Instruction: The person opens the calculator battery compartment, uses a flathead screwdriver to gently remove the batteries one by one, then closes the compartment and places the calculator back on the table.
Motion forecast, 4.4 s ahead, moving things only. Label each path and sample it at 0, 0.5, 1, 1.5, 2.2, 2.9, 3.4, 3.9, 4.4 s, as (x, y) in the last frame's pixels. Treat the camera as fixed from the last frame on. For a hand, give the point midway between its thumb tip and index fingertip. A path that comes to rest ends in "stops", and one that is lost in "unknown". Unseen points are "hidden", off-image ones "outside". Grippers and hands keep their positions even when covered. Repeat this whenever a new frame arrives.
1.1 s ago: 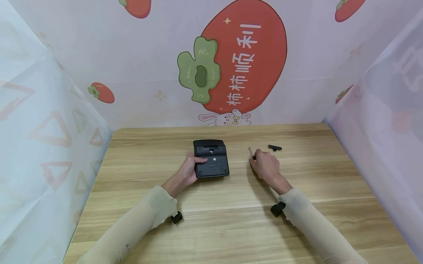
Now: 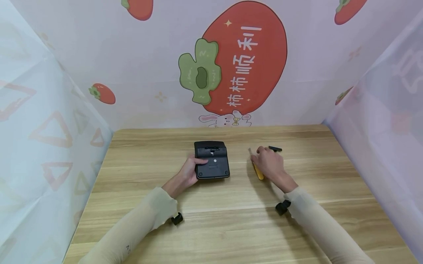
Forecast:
small black battery cover: (276, 149) (275, 149) (274, 149) (273, 149) (272, 147) (272, 147) (273, 147) (272, 144) (269, 141)
right hand: (253, 155) (260, 147) (268, 146) (269, 149) (271, 150) (275, 151) (274, 151) (270, 147) (265, 142)

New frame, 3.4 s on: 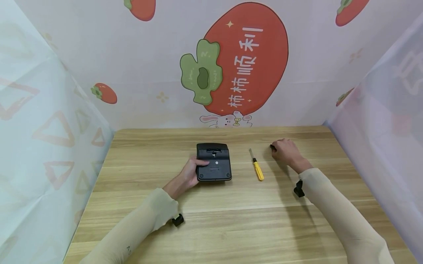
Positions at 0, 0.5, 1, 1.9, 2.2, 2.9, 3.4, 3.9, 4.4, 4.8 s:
small black battery cover: (274, 147) (273, 144) (270, 141) (253, 139) (247, 140) (232, 144) (224, 148) (219, 151) stops
right hand: (275, 152) (271, 148) (266, 143) (249, 141) (244, 142) (229, 148) (222, 151) (218, 153) stops

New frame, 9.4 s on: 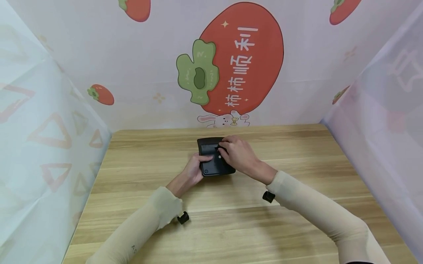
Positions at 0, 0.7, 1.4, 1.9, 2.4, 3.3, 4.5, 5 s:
black calculator: (216, 157) (216, 156) (216, 155) (216, 154) (216, 153) (221, 148) stops
left hand: (211, 152) (212, 151) (205, 144) (205, 144) (207, 143) (210, 141) stops
right hand: (216, 147) (214, 146) (214, 145) (211, 149) (212, 149) (217, 143) (218, 140) (220, 139)

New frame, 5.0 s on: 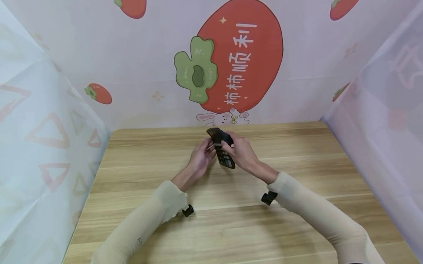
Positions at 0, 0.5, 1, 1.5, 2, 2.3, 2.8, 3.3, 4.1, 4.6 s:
black calculator: (222, 149) (222, 148) (221, 147) (220, 148) (218, 153) (217, 156) stops
left hand: (207, 138) (207, 139) (205, 141) (201, 143) (199, 146) (198, 149) stops
right hand: (219, 138) (222, 138) (224, 137) (224, 137) (226, 143) (224, 147) stops

